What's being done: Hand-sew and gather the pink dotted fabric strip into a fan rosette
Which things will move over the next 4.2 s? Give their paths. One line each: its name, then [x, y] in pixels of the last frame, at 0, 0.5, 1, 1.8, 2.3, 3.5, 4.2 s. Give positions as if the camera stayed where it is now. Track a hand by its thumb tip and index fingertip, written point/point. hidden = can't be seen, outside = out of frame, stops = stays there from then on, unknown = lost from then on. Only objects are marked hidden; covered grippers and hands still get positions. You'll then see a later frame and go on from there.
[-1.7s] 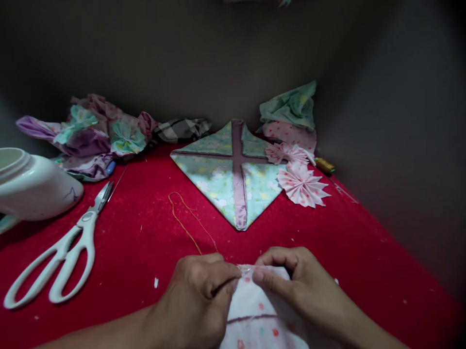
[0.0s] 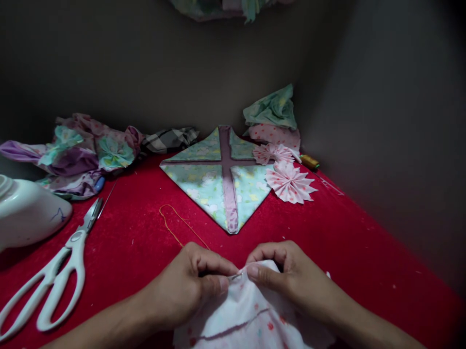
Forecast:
pink dotted fabric strip: [244, 315] [248, 317] [246, 322] [247, 326] [240, 312] [232, 328] [244, 341]
sewing needle with orange thread: [235, 276] [237, 274] [235, 273] [239, 278] [233, 274] [129, 183] [218, 257]
left hand: [238, 286]/[253, 290] [238, 283]/[237, 291] [239, 283]/[242, 289] [236, 287]/[230, 297] [237, 274]/[237, 259] [117, 172]/[101, 172] [215, 260]/[203, 269]
right hand: [245, 268]/[247, 278] [248, 273]/[252, 280] [246, 272]/[249, 279] [245, 274]/[248, 282] [238, 276]/[241, 284] [236, 285]/[245, 299] [240, 285]/[246, 295]

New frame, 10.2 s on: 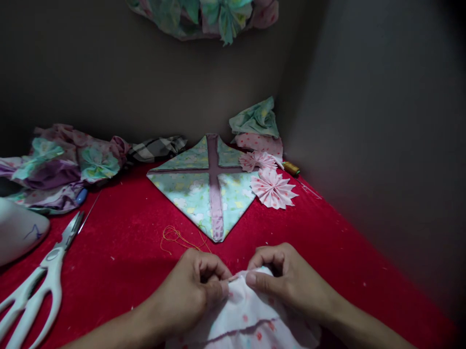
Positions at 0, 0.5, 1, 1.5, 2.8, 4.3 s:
pink dotted fabric strip: [240, 318] [237, 319] [242, 318] [242, 318] [257, 317] [229, 318]
sewing needle with orange thread: [233, 278] [230, 278] [233, 279] [235, 284] [245, 272] [222, 262]
left hand: [239, 287]/[234, 295] [235, 288]/[230, 296] [234, 288]/[234, 301] [235, 292]/[233, 305] [238, 280]/[249, 287] [224, 261]/[207, 272]

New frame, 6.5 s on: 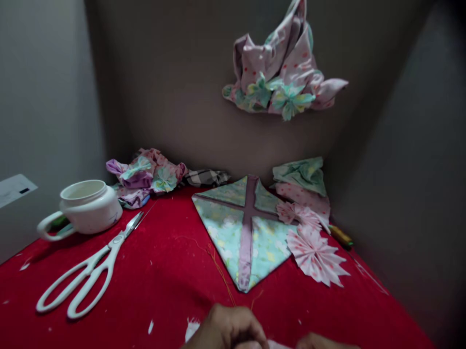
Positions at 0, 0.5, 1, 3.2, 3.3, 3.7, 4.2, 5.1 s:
pink dotted fabric strip: [275, 344] outside outside outside outside outside outside outside
sewing needle with orange thread: hidden hidden hidden hidden hidden outside [271, 343] [271, 345]
left hand: outside [275, 345]/outside outside outside [267, 348]/outside outside outside [264, 348]/[278, 340]

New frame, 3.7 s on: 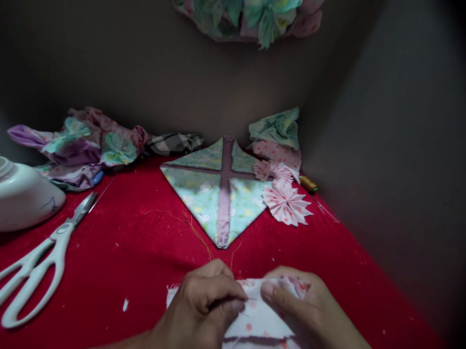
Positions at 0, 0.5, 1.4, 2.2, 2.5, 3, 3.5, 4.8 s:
sewing needle with orange thread: [249, 300] [248, 288] [248, 289] [247, 290] [249, 290] [248, 287] [245, 283] [247, 281]
left hand: [241, 300]/[249, 317] [242, 295]/[251, 316] [242, 294]/[254, 283] [250, 303]/[257, 309] [252, 304]/[258, 310] [253, 298]/[250, 305] [248, 294]/[245, 301] [237, 277]/[246, 266]
right hand: [262, 285]/[268, 305] [261, 282]/[267, 304] [258, 291]/[264, 306] [260, 282]/[263, 298] [261, 283]/[263, 299] [263, 282]/[267, 295] [258, 286]/[262, 303] [254, 280]/[260, 297]

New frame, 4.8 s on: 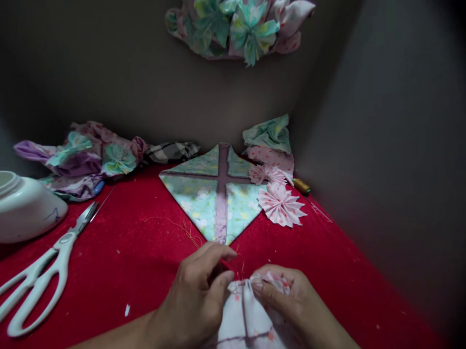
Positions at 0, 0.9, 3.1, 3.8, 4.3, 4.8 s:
pink dotted fabric strip: [248, 318] [224, 323] outside outside outside outside
sewing needle with orange thread: [242, 282] hidden hidden [222, 322] [223, 320] [222, 316]
right hand: [249, 280]/[256, 297] [253, 286]/[250, 297] [221, 322]/outside [225, 311]/[239, 336] [234, 312]/[240, 327] [233, 308]/[239, 322]

